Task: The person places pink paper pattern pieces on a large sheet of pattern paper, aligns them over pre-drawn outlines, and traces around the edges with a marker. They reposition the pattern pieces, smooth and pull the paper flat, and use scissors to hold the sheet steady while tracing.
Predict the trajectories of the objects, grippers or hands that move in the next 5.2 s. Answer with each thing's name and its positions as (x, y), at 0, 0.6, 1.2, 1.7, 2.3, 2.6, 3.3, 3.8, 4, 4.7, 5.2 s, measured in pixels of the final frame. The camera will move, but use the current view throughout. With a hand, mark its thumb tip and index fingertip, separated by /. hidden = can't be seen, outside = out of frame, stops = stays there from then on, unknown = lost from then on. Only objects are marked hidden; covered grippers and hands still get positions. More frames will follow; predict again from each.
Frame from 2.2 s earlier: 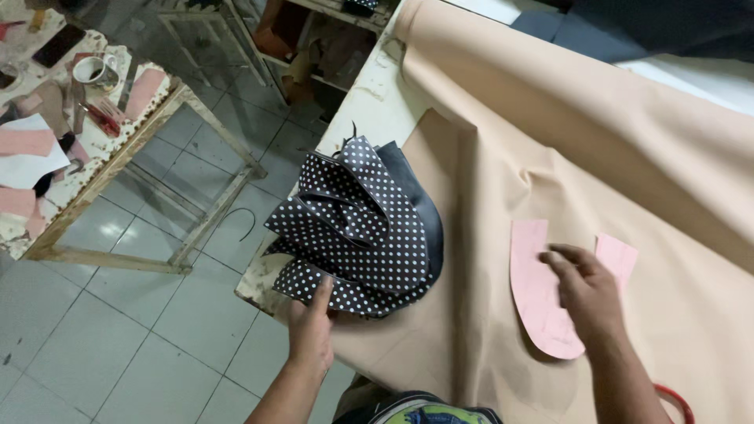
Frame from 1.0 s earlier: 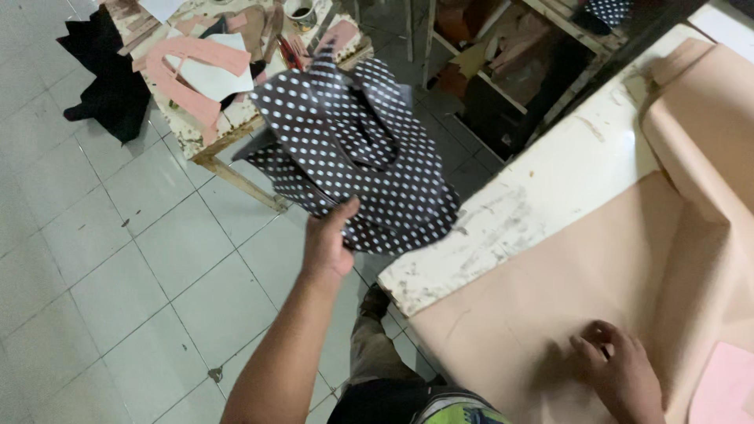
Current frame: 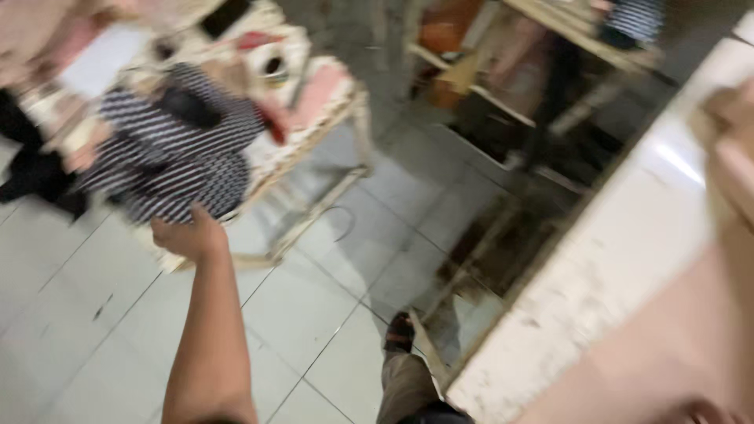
large beige sheet: (660, 330) outside (738, 377) outside outside outside outside outside stops
pink U-shaped paper pattern: outside outside outside outside outside outside outside outside outside outside (658, 412)
left hand: (198, 195)/(151, 208) (638, 384)/(625, 330) (602, 395)/(587, 376) outside/(533, 389) outside/(505, 422) outside outside outside outside (576, 407)/(596, 376) outside/(634, 402)
right hand: (660, 412)/(679, 411) outside outside outside outside outside outside outside outside outside outside

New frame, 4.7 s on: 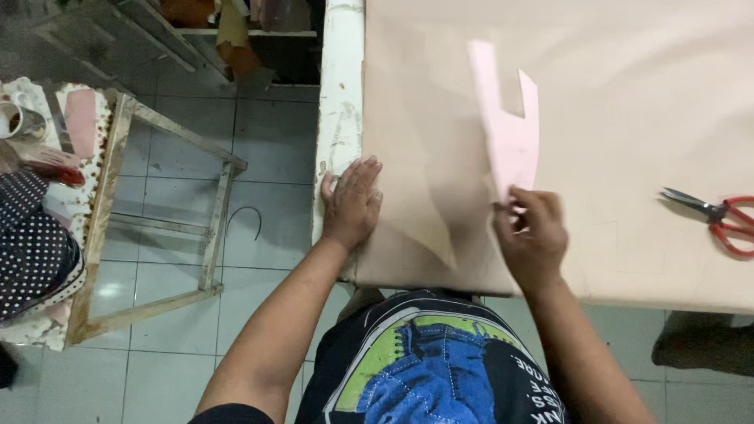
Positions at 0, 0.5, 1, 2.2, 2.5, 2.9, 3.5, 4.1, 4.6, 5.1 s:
pink U-shaped paper pattern: (509, 141) (452, 166) (434, 175) (432, 179) stops
left hand: (378, 197)/(377, 166) (412, 207)/(407, 165) (388, 192)/(377, 156) (391, 196)/(380, 158) (391, 197)/(381, 160) (394, 201)/(389, 170) (396, 200)/(382, 162) stops
right hand: (498, 211)/(511, 197) (506, 149)/(506, 147) (469, 160)/(487, 148) (466, 166)/(492, 154) (465, 166)/(492, 159) (470, 168)/(494, 157) (471, 168)/(494, 161) stops

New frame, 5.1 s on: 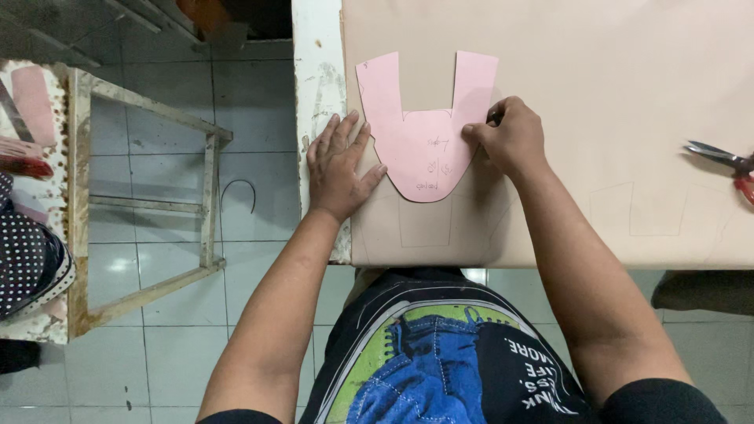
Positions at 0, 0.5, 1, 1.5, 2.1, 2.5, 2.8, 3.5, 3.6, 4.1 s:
pink U-shaped paper pattern: (425, 145) (427, 145) (427, 144) (425, 142) (426, 141) (426, 141) (426, 142) (427, 137) (426, 135) (423, 125)
left hand: (384, 170)/(367, 127) (387, 172)/(368, 127) (388, 170)/(368, 125) (387, 168)/(367, 123) (388, 168)/(367, 122) (388, 166)/(368, 121) (390, 167)/(375, 124) (420, 174)/(411, 155) (425, 173)/(408, 144) (429, 176)/(424, 150)
right hand: (468, 129)/(492, 123) (469, 129)/(494, 124) (470, 127)/(493, 124) (469, 125)/(493, 122) (469, 123)/(491, 122) (468, 123)/(491, 121) (469, 123)/(493, 120) (469, 125)/(493, 124) (468, 126)/(493, 125) (419, 118)/(419, 118)

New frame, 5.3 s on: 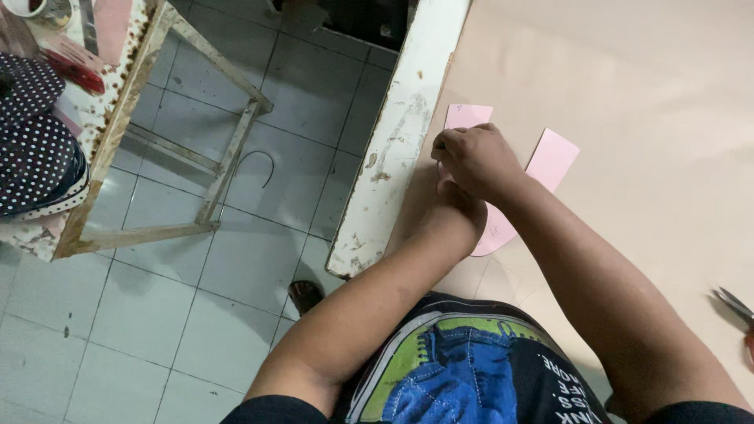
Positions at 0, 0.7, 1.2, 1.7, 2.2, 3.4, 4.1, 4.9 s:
small dark marker pen: (439, 153) (456, 94) (493, 99) (501, 105) (485, 160) (552, 124) (581, 148) (500, 252)
left hand: (473, 187)/(455, 179) (470, 169)/(449, 137) (466, 187)/(454, 135) (452, 200)/(461, 147) (456, 205)/(461, 149) (469, 209)/(518, 176) (467, 203)/(511, 176) (453, 224)/(470, 158)
right hand: (437, 153)/(441, 152) (457, 92)/(456, 90) (493, 97)/(494, 95) (504, 102)/(507, 100) (494, 161)/(494, 158) (559, 117)/(562, 118) (589, 142)/(587, 144) (502, 261)/(503, 251)

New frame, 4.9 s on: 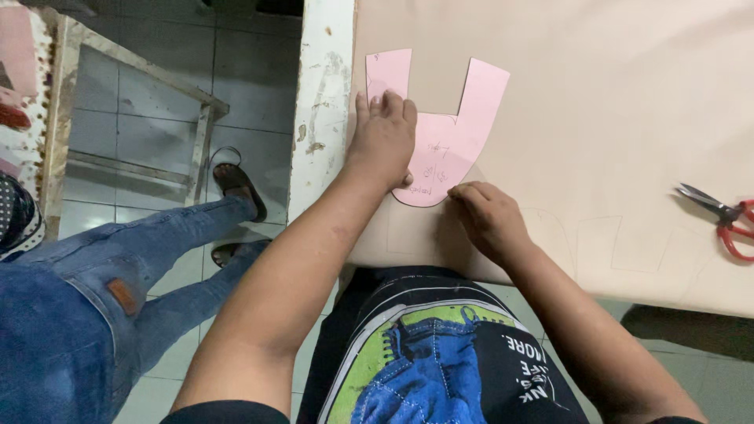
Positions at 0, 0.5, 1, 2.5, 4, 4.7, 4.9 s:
pink U-shaped paper pattern: (434, 146) (434, 146) (434, 146) (559, 124) (557, 127) stops
small dark marker pen: (452, 194) (413, 207) hidden hidden (633, 181) (627, 186) (625, 186)
left hand: (403, 178)/(405, 104) (393, 143)/(392, 117) (373, 114)/(387, 112) (468, 181)/(473, 145) (477, 200)/(477, 182) stops
right hand: (456, 203)/(454, 194) (422, 220)/(414, 207) (375, 138)/(372, 130) (619, 189)/(612, 180) (603, 188)/(615, 169) stops

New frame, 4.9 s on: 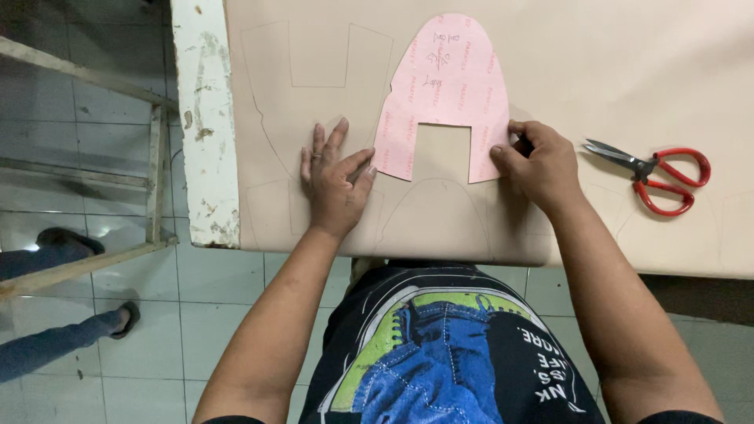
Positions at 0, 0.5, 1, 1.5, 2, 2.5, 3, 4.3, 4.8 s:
pink U-shaped paper pattern: (444, 92) (444, 91) (444, 91) (446, 76) (440, 73) (440, 85) (441, 91) stops
small dark marker pen: (521, 144) (521, 144) (519, 143) (524, 121) (521, 117) (522, 136) (521, 144) stops
left hand: (374, 172)/(374, 155) (374, 172)/(374, 155) (375, 172)/(373, 156) (367, 158)/(369, 146) (368, 160)/(366, 147) (370, 173)/(369, 155) stops
right hand: (496, 151)/(509, 131) (497, 152)/(510, 130) (496, 151)/(512, 132) (493, 131)/(515, 114) (494, 131)/(517, 122) (495, 145)/(514, 141) (494, 149)/(508, 146) stops

